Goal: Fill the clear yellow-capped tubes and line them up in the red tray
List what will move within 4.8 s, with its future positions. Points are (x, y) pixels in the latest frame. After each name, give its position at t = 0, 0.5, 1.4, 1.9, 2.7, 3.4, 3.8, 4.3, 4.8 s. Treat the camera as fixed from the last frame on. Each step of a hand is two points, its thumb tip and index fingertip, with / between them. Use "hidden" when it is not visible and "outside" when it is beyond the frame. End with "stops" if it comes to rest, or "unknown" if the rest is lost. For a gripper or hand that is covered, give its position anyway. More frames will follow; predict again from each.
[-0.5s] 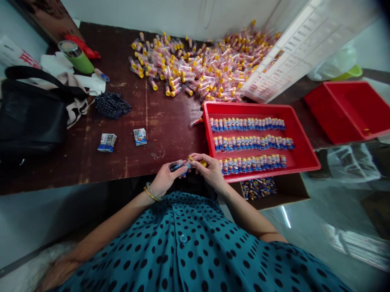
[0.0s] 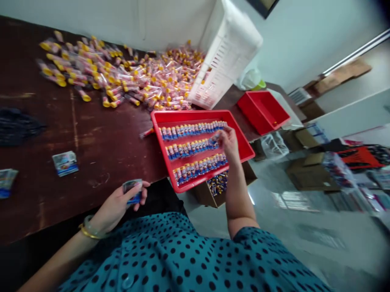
stack of blue printed label sleeves: (133, 191) (133, 192) (114, 193) (114, 191) (121, 192) (122, 194) (127, 193) (132, 185) (127, 191)
clear yellow-capped tube: (216, 136) (235, 143) hidden hidden hidden hidden hidden hidden hidden
clear yellow-capped tube: hidden hidden (152, 171) (145, 167) (136, 187) (135, 194) (138, 195) (145, 187) (237, 152)
left hand: (145, 185)/(150, 185) (147, 187)/(148, 187) (133, 189)/(133, 193) (135, 190)/(132, 193) (135, 189)/(139, 186) (140, 191)/(141, 187) (144, 192)/(145, 186) (146, 181)/(148, 174) (140, 185)/(143, 180)
right hand: (219, 133)/(220, 131) (231, 139)/(233, 145) (149, 168)/(141, 160) (149, 155)/(146, 149) (138, 185)/(140, 178) (140, 191)/(137, 190) (143, 192)/(140, 192) (151, 180)/(150, 178) (239, 143)/(240, 142)

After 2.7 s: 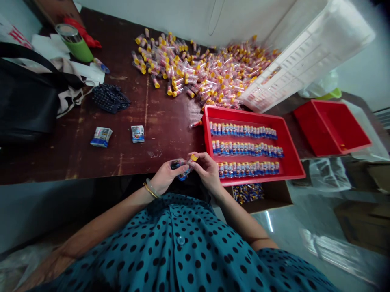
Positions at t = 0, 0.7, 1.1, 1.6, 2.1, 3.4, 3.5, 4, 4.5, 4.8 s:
stack of blue printed label sleeves: (178, 165) (180, 166) (182, 167) (187, 162) (180, 165) (132, 150) (134, 149) (152, 153) (173, 135) (173, 134)
clear yellow-capped tube: (190, 165) (189, 170) (190, 172) (196, 166) (283, 164) hidden hidden hidden hidden hidden
clear yellow-capped tube: (196, 123) (196, 123) (196, 123) (196, 123) (196, 123) (188, 121) (186, 119) (164, 143) (184, 132) (183, 132)
dark polka-dot cloth: (110, 97) (110, 97) (110, 97) (110, 97) (110, 97) (110, 97) (110, 97) (110, 97) (113, 97) (124, 105)
left hand: (190, 166)/(190, 164) (194, 169)/(192, 166) (196, 171)/(194, 167) (199, 162)/(198, 157) (192, 164)/(191, 161) (143, 145)/(146, 149) (145, 145)/(148, 149) (163, 157)/(163, 157) (114, 93)/(109, 90) (126, 95)/(121, 97)
right hand: (191, 163)/(193, 159) (193, 169)/(190, 167) (194, 170)/(192, 169) (203, 163)/(200, 161) (289, 154)/(290, 154) (189, 124)/(185, 117) (187, 128)/(182, 121) (164, 147)/(162, 147) (176, 131)/(177, 136) (176, 132)/(177, 136)

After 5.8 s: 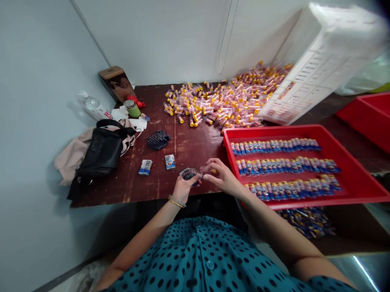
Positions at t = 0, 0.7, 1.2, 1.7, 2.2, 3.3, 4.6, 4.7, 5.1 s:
stack of blue printed label sleeves: (189, 174) (188, 178) (194, 178) (192, 177) (202, 180) (224, 180) (206, 178) (205, 179) (201, 179)
clear yellow-capped tube: (208, 170) (224, 162) (228, 158) (228, 159) (229, 169) (259, 178) (351, 168) hidden hidden
left hand: (202, 175)/(199, 175) (201, 181)/(195, 179) (206, 181)/(204, 180) (206, 183)/(199, 181) (215, 185)/(209, 181) (237, 182)/(233, 179) (216, 178)/(213, 175) (215, 178)/(214, 178) (209, 174)/(209, 176)
right hand: (206, 175)/(207, 174) (223, 162)/(220, 160) (219, 165)/(216, 165) (227, 160)/(225, 156) (224, 168)/(221, 163) (239, 180)/(236, 177) (346, 165)/(354, 171) (348, 157)/(352, 161) (206, 128)/(203, 127)

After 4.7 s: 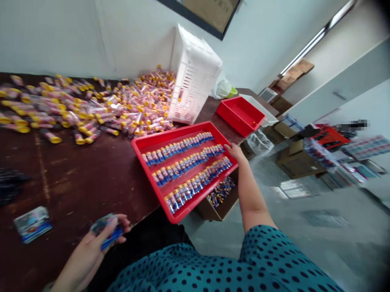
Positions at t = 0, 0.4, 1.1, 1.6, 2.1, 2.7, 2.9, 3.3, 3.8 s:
stack of blue printed label sleeves: (108, 231) (99, 237) (14, 274) (30, 282) (93, 238) (112, 234) (111, 234) (114, 233) (122, 236)
clear yellow-capped tube: hidden hidden (78, 150) (88, 182) (125, 226) (151, 197) (144, 203) (140, 213) (136, 231)
left hand: (123, 220)/(126, 217) (109, 222)/(118, 219) (34, 253)/(50, 247) (46, 262)/(60, 254) (114, 228)/(114, 225) (134, 230)/(130, 234) (135, 231)/(130, 234) (137, 231)/(132, 231) (138, 231)/(143, 225)
right hand: (226, 145)/(229, 147) (104, 149)/(99, 148) (75, 156)/(74, 155) (88, 184)/(85, 183) (118, 234)/(122, 231) (157, 188)/(156, 183) (150, 193)/(149, 187) (147, 195)/(147, 190) (140, 224)/(142, 219)

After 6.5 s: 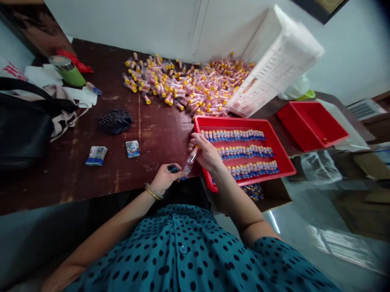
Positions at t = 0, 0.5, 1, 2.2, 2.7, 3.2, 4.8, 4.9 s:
stack of blue printed label sleeves: (174, 169) (180, 175) (182, 171) (176, 168) (159, 162) (152, 164) (166, 165) (165, 165)
clear yellow-capped tube: (192, 157) (190, 176) (189, 176) hidden hidden hidden hidden hidden
left hand: (190, 173)/(183, 174) (193, 176)/(191, 175) (193, 171)/(193, 171) (186, 164)/(185, 166) (170, 162)/(168, 162) (160, 158)/(161, 161) (175, 164)/(173, 163) (173, 163)/(171, 161)
right hand: (195, 136)/(193, 137) (189, 155)/(188, 155) (192, 159)/(189, 158) (209, 126)/(210, 123) (194, 109)/(194, 108) (180, 96)/(178, 100) (279, 158)/(281, 159) (273, 148)/(272, 148)

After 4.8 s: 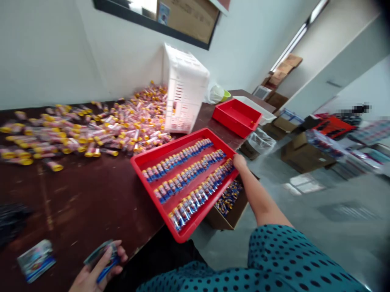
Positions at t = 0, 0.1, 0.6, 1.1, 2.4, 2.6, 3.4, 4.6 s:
stack of blue printed label sleeves: (104, 260) (100, 262) (72, 287) (60, 283) outside (74, 286) (96, 275) (79, 269)
clear yellow-capped tube: hidden hidden hidden (106, 177) (99, 238) (105, 235) (114, 266) hidden
clear yellow-capped tube: hidden hidden hidden hidden (64, 198) (64, 198) (64, 198) (62, 188)
left hand: (116, 251)/(118, 243) (110, 254)/(114, 244) (76, 273)/(96, 263) (61, 268)/(83, 257) (94, 278)/(89, 279) (103, 276)/(95, 277) (111, 266)/(118, 255) (87, 256)/(99, 246)
right hand: (233, 160)/(235, 159) (224, 154)/(223, 153) (80, 162)/(79, 153) (105, 183)/(100, 179) (105, 229)/(102, 220) (108, 220)/(107, 216) (112, 271)/(118, 252) (77, 188)/(67, 188)

